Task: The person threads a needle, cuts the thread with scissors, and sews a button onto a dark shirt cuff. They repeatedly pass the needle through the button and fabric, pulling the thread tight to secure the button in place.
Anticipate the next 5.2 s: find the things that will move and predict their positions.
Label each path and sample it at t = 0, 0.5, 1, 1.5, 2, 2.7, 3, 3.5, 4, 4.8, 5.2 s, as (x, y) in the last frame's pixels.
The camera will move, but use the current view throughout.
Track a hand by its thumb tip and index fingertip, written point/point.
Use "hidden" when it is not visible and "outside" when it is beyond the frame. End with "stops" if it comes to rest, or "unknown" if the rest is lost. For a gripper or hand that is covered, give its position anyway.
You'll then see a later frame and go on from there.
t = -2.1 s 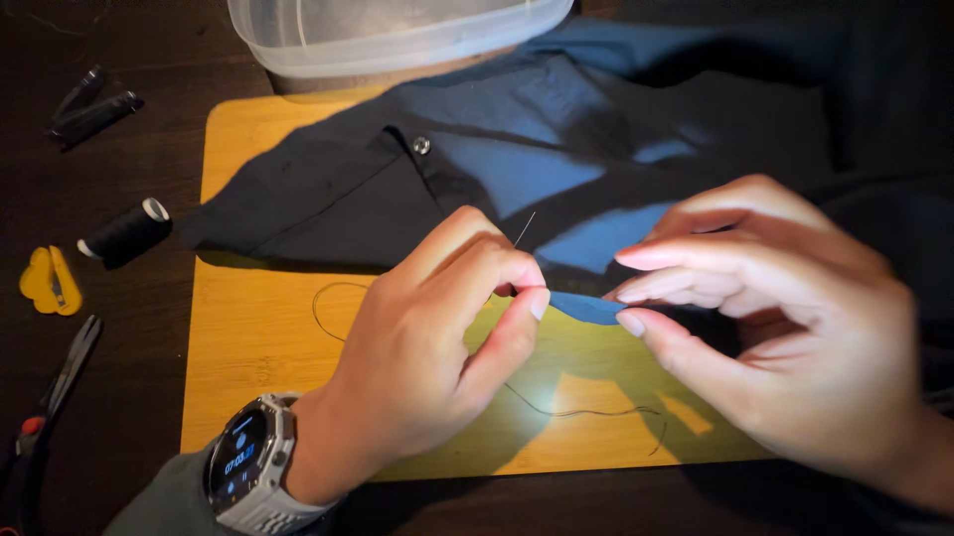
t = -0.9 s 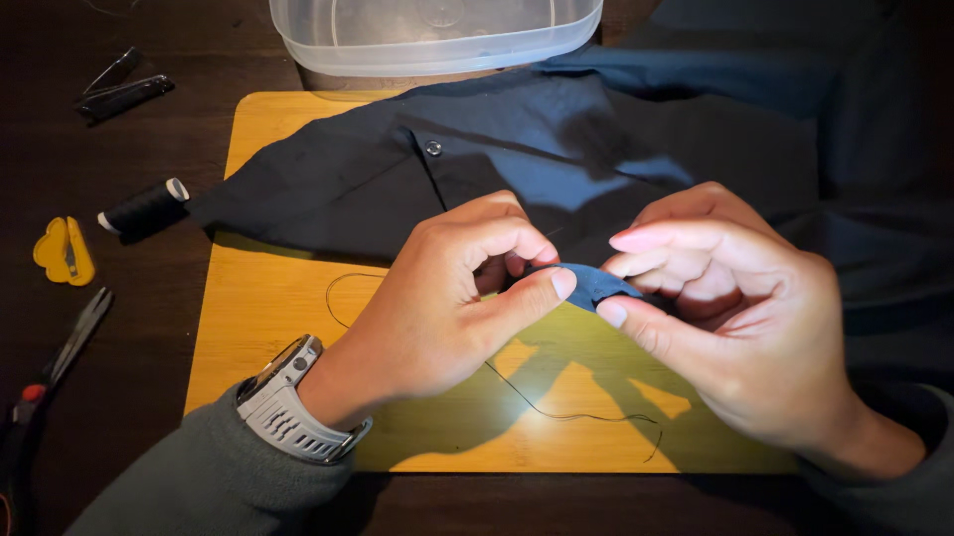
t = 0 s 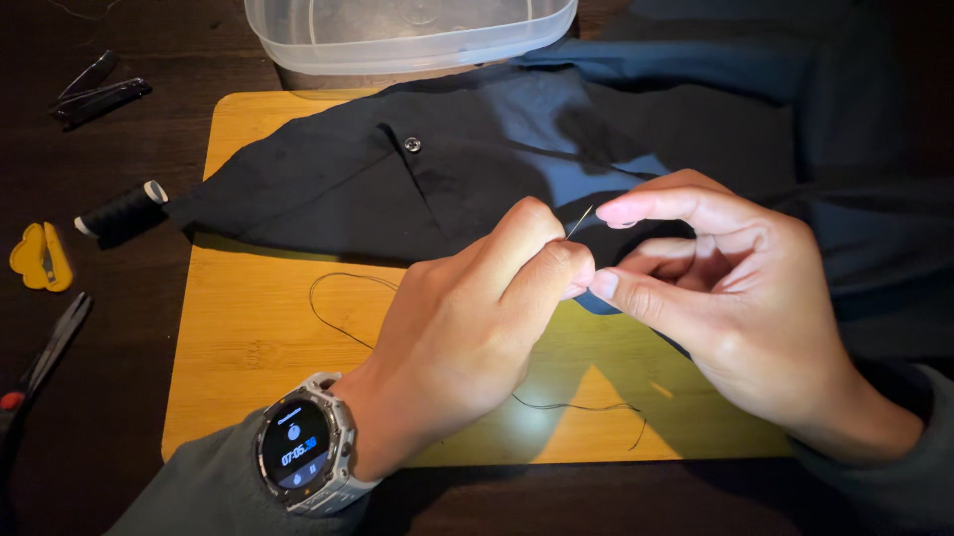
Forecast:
dark shirt: (581, 171) (595, 170) (592, 177) (592, 164) (593, 169) (588, 168) stops
sewing needle: (580, 222) (593, 238) (595, 289) (574, 208) (548, 201) (432, 147) (563, 200) (555, 210) (549, 219) hidden hidden
length of black thread: (529, 404) (544, 405) (556, 403) (548, 392) (549, 398) (513, 393) (537, 398) (555, 398) (532, 393) (380, 279) (384, 293)
left hand: (564, 292)/(585, 265) (561, 305)/(577, 302) (563, 347)/(582, 340) (598, 279)/(587, 256) (591, 299)/(566, 257) (486, 192)/(468, 200) (580, 292)/(568, 261) (574, 346)/(582, 338) (572, 278)/(563, 263) (592, 341)/(608, 338) (606, 365)/(608, 345)
right hand: (612, 285)/(608, 225) (629, 297)/(625, 237) (648, 228)/(659, 193) (634, 267)/(644, 213) (638, 258)/(653, 205) (625, 262)/(644, 217) (619, 274)/(634, 221) (631, 232)/(651, 180) (606, 282)/(619, 217) (612, 272)/(630, 217) (622, 264)/(634, 199)

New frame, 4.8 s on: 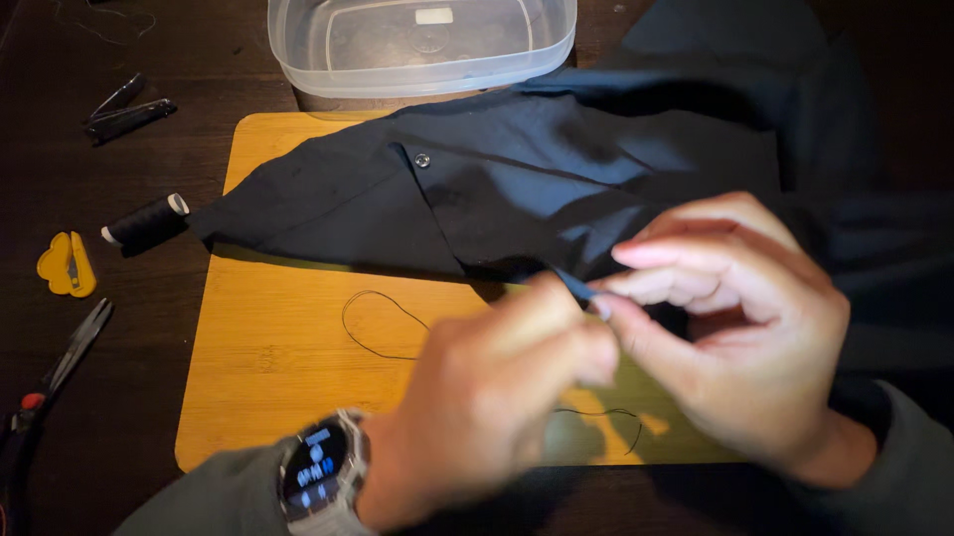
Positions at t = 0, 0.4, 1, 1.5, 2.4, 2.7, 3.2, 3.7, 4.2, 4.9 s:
dark shirt: (589, 186) (589, 192) (583, 192) (583, 194) (581, 200) (550, 173) (531, 183) (587, 201) (608, 198) (594, 192)
sewing needle: hidden hidden (523, 226) (550, 261) (603, 331) (619, 210) (619, 215) (558, 274) (559, 267) (544, 199)
length of black thread: (391, 302) (394, 316) (533, 420) (568, 421) (380, 332) (526, 431) (512, 434) (550, 416) (570, 403) (553, 412)
left hand: (593, 365)/(608, 363) (607, 389)/(609, 370) (552, 275)/(543, 284) (585, 362)/(598, 331) (603, 403)/(634, 340) (537, 263)/(587, 192) (574, 293)/(556, 282) (556, 291)/(541, 301) (573, 294)/(567, 294) (556, 255)/(580, 219)
right hand: (612, 298)/(629, 247) (622, 291)/(632, 229) (625, 295)/(629, 233) (620, 291)/(628, 227) (622, 269)/(643, 205) (631, 263)/(653, 203) (628, 265)/(666, 211) (607, 331)/(672, 274) (630, 312)/(697, 281) (631, 276)/(655, 196)

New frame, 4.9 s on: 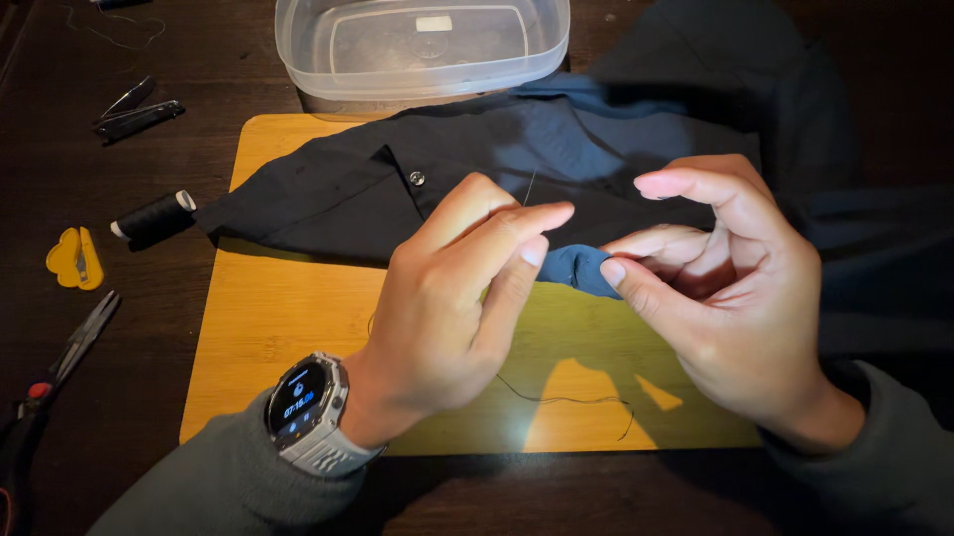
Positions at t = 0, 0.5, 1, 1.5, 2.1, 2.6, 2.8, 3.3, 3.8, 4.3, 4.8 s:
dark shirt: (581, 182) (563, 174) (558, 174) (558, 176) (555, 175) (567, 183) (572, 182) (568, 189) (570, 185) stops
sewing needle: (529, 188) (572, 273) (565, 288) (564, 288) (583, 272) hidden hidden hidden hidden (594, 251) (591, 247)
length of black thread: (537, 399) (555, 387) (558, 386) (558, 387) (557, 387) (554, 391) (556, 393) (557, 393) (562, 392) (556, 390) (546, 378)
left hand: (541, 244)/(565, 208) (559, 302)/(565, 206) (560, 309)/(569, 220) (558, 306)/(567, 221) (573, 314)/(570, 236) (563, 299)/(557, 268) (557, 300)/(552, 270) (553, 301)/(553, 267) (569, 319)/(564, 275) (557, 293)/(560, 254) (544, 265)/(551, 249)
right hand: (618, 266)/(640, 186) (622, 260)/(646, 170) (628, 252)/(648, 166) (625, 254)/(648, 163) (616, 262)/(663, 188) (614, 279)/(641, 258) (613, 277)/(634, 256) (576, 292)/(596, 279) (580, 293)/(593, 291) (578, 296)/(584, 257) (642, 243)/(623, 268)

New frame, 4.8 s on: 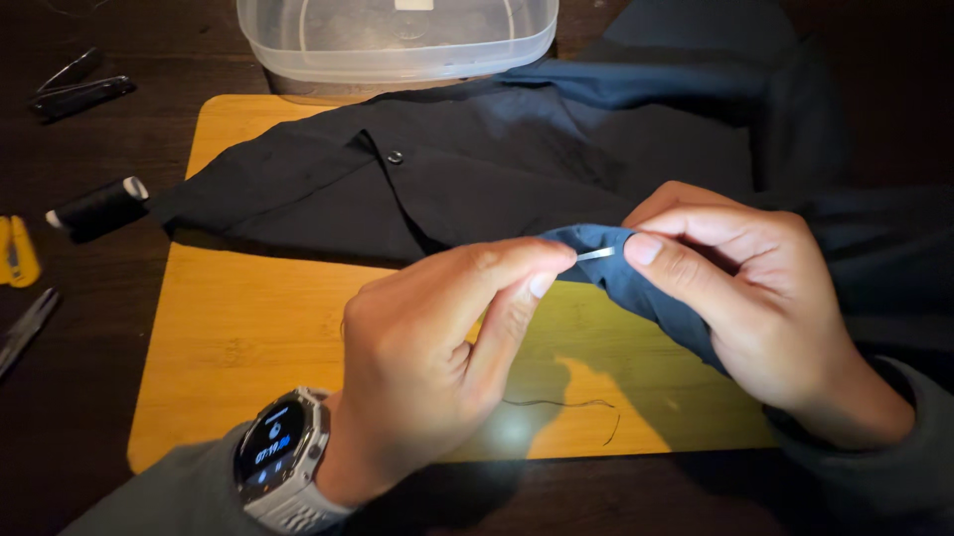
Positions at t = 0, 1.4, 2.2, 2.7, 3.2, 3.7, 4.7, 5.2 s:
dark shirt: (566, 176) (555, 170) (550, 170) (550, 168) (558, 181) (572, 186) (582, 200) (557, 192)
sewing needle: (593, 255) (539, 265) (530, 257) (580, 280) (591, 265) (582, 282) hidden hidden
length of black thread: (544, 402) (543, 399) (540, 397) (542, 402) (542, 402) (534, 405) (572, 401) (556, 291)
left hand: (540, 273)/(550, 257) (555, 310)/(528, 301) (554, 314)/(526, 305) (579, 326)/(550, 297) (588, 343)/(530, 301) (569, 302)/(561, 292) (500, 255)/(501, 155) (525, 272)/(511, 271)
right hand: (640, 247)/(618, 273) (620, 276)/(605, 282) (614, 272)/(608, 273) (604, 267)/(614, 254) (594, 280)/(599, 269) (598, 284)/(597, 277) (608, 298)/(612, 295) (600, 292)/(597, 287)

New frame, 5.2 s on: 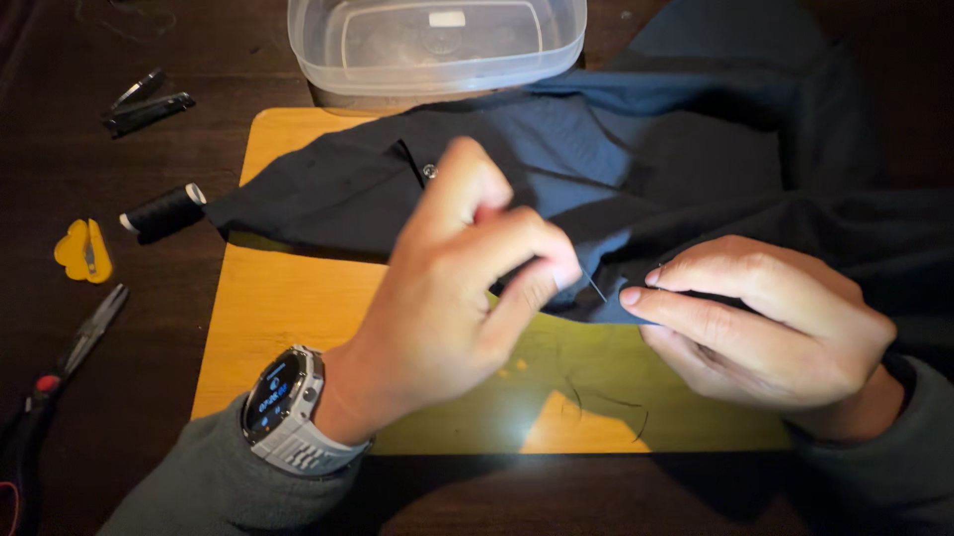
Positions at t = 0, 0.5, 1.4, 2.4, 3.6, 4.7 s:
sewing needle: hidden hidden (335, 84) (558, 216) (589, 271) (590, 287)
length of black thread: (596, 289) (601, 334) (552, 252) (480, 193) (473, 225) (485, 234)
small dark button: hidden hidden hidden hidden (619, 268) (600, 287)
left hand: (564, 271)/(552, 269) (570, 299)/(582, 260) (409, 154)/(398, 154) (532, 237)/(559, 149) (559, 278)/(569, 273) (591, 302)/(599, 265)
right hand: (637, 290)/(635, 285) (628, 284)/(629, 282) (618, 292)/(627, 292) (638, 297)/(617, 263) (622, 290)/(620, 261) (603, 305)/(604, 284)

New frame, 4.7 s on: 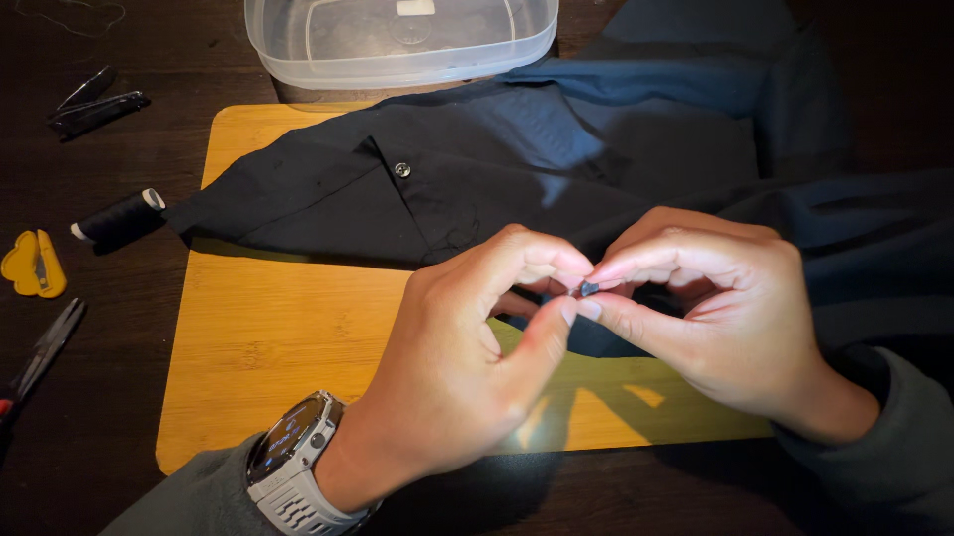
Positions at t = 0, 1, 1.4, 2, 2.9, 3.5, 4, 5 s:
dark shirt: (574, 186) (574, 186) (574, 186) (574, 186) (574, 186) (556, 194) stops
sewing needle: (577, 289) (280, 78) hidden hidden hidden hidden hidden hidden
length of black thread: (465, 235) (513, 233) (510, 261) (545, 255) (553, 267) (559, 275) (555, 255) (538, 225)
small dark button: (589, 287) (581, 294) (588, 290) (583, 292) (585, 291) (577, 305) (576, 287) (602, 276)
left hand: (578, 305)/(586, 266) (246, 77)/(268, 80) (424, 165)/(351, 57) (506, 227)/(501, 236) (542, 292)/(548, 254) (530, 246)/(534, 252) (519, 229)/(536, 233) (479, 196)/(498, 196)
right hand: (592, 305)/(593, 284) (580, 300)/(590, 287) (588, 301)/(597, 282) (583, 301)/(592, 281) (581, 302)/(592, 281) (576, 323)/(583, 296) (570, 323)/(584, 273) (619, 281)/(622, 269)

